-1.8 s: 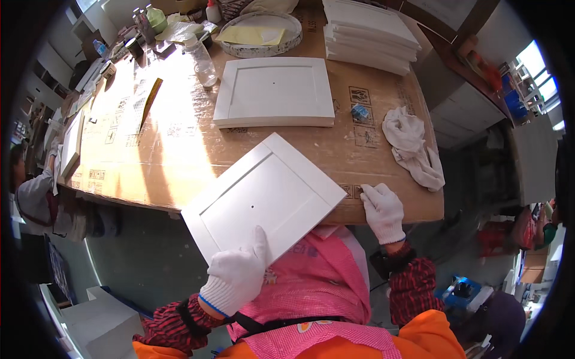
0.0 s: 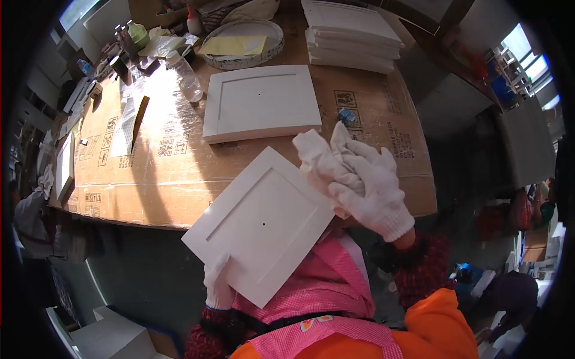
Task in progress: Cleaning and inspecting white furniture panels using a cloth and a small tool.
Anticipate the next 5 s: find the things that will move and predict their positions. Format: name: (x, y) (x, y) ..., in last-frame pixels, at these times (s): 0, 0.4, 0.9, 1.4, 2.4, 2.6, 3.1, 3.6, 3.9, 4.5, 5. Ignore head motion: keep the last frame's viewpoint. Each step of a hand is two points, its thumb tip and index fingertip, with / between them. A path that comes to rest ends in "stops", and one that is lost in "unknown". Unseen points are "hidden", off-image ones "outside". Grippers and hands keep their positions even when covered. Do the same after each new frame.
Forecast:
white cabinet door panel: (263, 224) (265, 222) (274, 225) (258, 214) (261, 215) (263, 218) (260, 215) (269, 213) stops
white cleaning cloth: (331, 163) (333, 188) (345, 185) (297, 258) (334, 203) (333, 190) (324, 220) (306, 249) (332, 192) (289, 236) (279, 189)
left hand: (222, 259)/(224, 249) (233, 274)/(215, 255) (245, 282)/(216, 268) (218, 268)/(195, 255) (239, 279)/(199, 258) (239, 274)/(207, 257) (231, 272)/(206, 256) (222, 275)/(189, 262) (231, 268)/(190, 250) (215, 278)/(191, 258) (250, 287)/(226, 255)
right hand: (336, 194)/(343, 162) (309, 221)/(309, 198) (316, 208)/(317, 190) (273, 279)/(277, 270) (302, 243)/(303, 234) (293, 215)/(303, 201) (293, 261)/(295, 241) (293, 290)/(296, 283) (305, 230)/(313, 226) (253, 266)/(256, 261) (268, 210)/(269, 196)

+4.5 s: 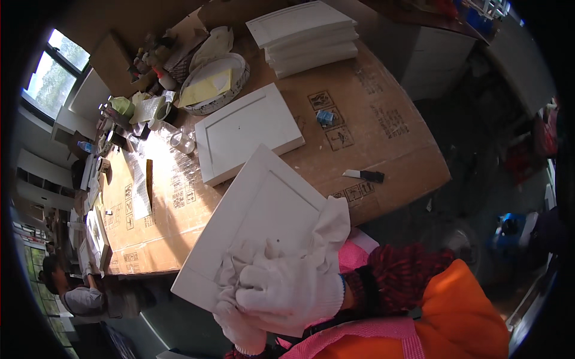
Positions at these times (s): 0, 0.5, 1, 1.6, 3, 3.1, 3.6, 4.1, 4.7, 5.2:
white cabinet door panel: (265, 233) (253, 239) (262, 254) (252, 238) (274, 124) (259, 30) (297, 18) stops
white cabinet door panel: (244, 130) (244, 130) (244, 130) (244, 130) (244, 130) (244, 130) (244, 130) (250, 125) (273, 198) (301, 211)
white cleaning cloth: (279, 256) (247, 223) (264, 152) (303, 291) (381, 175) (394, 169) (404, 176) (400, 175) (375, 158) (384, 159)
left hand: (242, 303)/(218, 291) (260, 305)/(236, 283) (260, 305)/(227, 282) (209, 289)/(202, 275) (216, 132)/(228, 130) (225, 61)/(236, 57) (286, 20)/(297, 26) (258, 153)/(240, 146) (281, 228)/(267, 225) (313, 253)/(295, 246)
right hand: (256, 288)/(256, 283) (246, 241)/(242, 230) (253, 173)/(259, 164) (301, 329)/(291, 314) (388, 133)/(370, 148) (413, 135)/(396, 145) (419, 145)/(417, 149) (419, 140)/(406, 148) (374, 178)/(374, 155) (396, 154)/(402, 138)

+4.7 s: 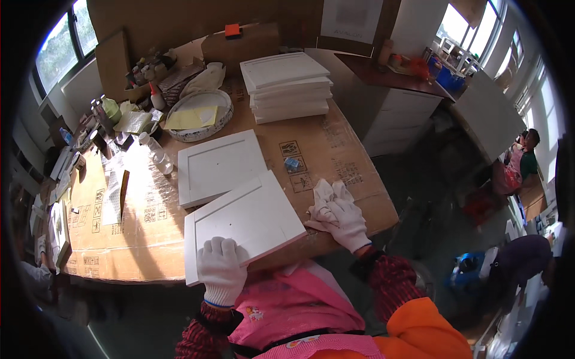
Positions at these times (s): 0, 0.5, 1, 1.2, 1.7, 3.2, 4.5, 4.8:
white cabinet door panel: (238, 225) (259, 240) (260, 248) (258, 248) (258, 256) (244, 275) (234, 268) (241, 266)
white cleaning cloth: (328, 202) (336, 202) (216, 289) (266, 256) (302, 255) (254, 220) (237, 246) (272, 226)
left hand: (243, 252)/(231, 247) (270, 278)/(253, 270) (228, 286)/(232, 274) (211, 273)/(230, 267) (216, 280)/(231, 274) (227, 311)/(227, 304) (185, 292)/(202, 285) (192, 299)/(198, 292)
right hand: (327, 219)/(327, 199) (346, 197)/(353, 185) (225, 303)/(222, 301) (264, 262)/(263, 257) (295, 267)/(297, 262) (248, 239)/(248, 228) (242, 273)/(244, 266) (275, 244)/(277, 237)

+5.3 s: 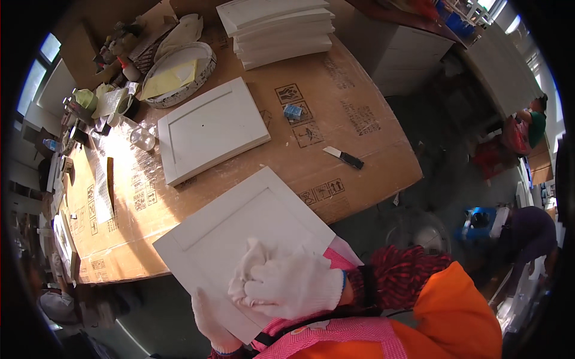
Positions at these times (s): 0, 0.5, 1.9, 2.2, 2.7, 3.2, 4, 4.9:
white cabinet door panel: (247, 249) (250, 250) (236, 226) stops
white cleaning cloth: (248, 272) (214, 262) (337, 105) stops
small black-handled blade: (344, 157) (344, 157) (260, 170) (259, 171) (261, 173) (261, 178) (261, 171) (262, 167)
left hand: (195, 292)/(206, 275) (204, 297)/(210, 282) (207, 205)/(181, 188) stops
right hand: (256, 301)/(253, 290) (234, 284)/(230, 269) (270, 172)/(265, 165) (268, 174)/(262, 165) (270, 177)/(266, 168) (269, 182)/(265, 174) (272, 175)/(268, 168) (274, 171)/(269, 163)

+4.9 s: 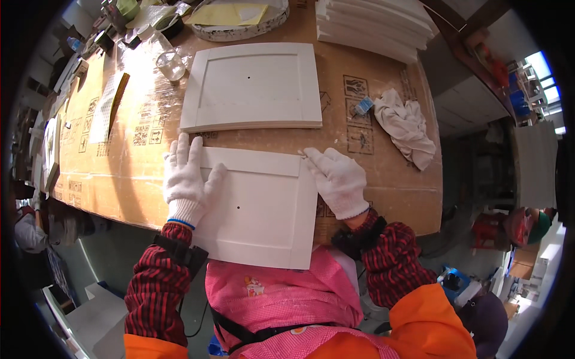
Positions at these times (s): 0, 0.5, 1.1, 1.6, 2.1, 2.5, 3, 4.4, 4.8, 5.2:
small black-handled blade: (305, 157) (303, 168) (305, 158) (305, 164) (305, 174) (304, 181) (303, 197) (304, 213) stops
right hand: (311, 163)/(309, 152) (307, 171)/(307, 159) (311, 164)/(310, 153) (310, 170)/(310, 158) (309, 179)/(308, 168) (310, 187)/(305, 176) (309, 212)/(305, 199) (309, 219)/(306, 207) stops

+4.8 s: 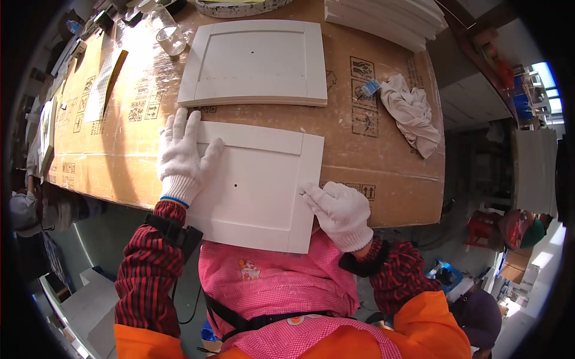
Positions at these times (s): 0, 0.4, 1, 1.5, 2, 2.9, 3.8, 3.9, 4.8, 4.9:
small black-handled blade: (303, 193) (303, 195) (304, 205) (304, 227) (313, 167) (316, 137) hidden hidden (296, 237) (297, 238)
right hand: (308, 200)/(306, 187) (310, 201)/(307, 188) (309, 210)/(306, 198) (311, 230)/(305, 218) (319, 174)/(318, 160) (326, 145)/(318, 134) (309, 227)/(299, 215) (306, 239)/(295, 228) (302, 240)/(298, 227) (302, 242)/(298, 229)

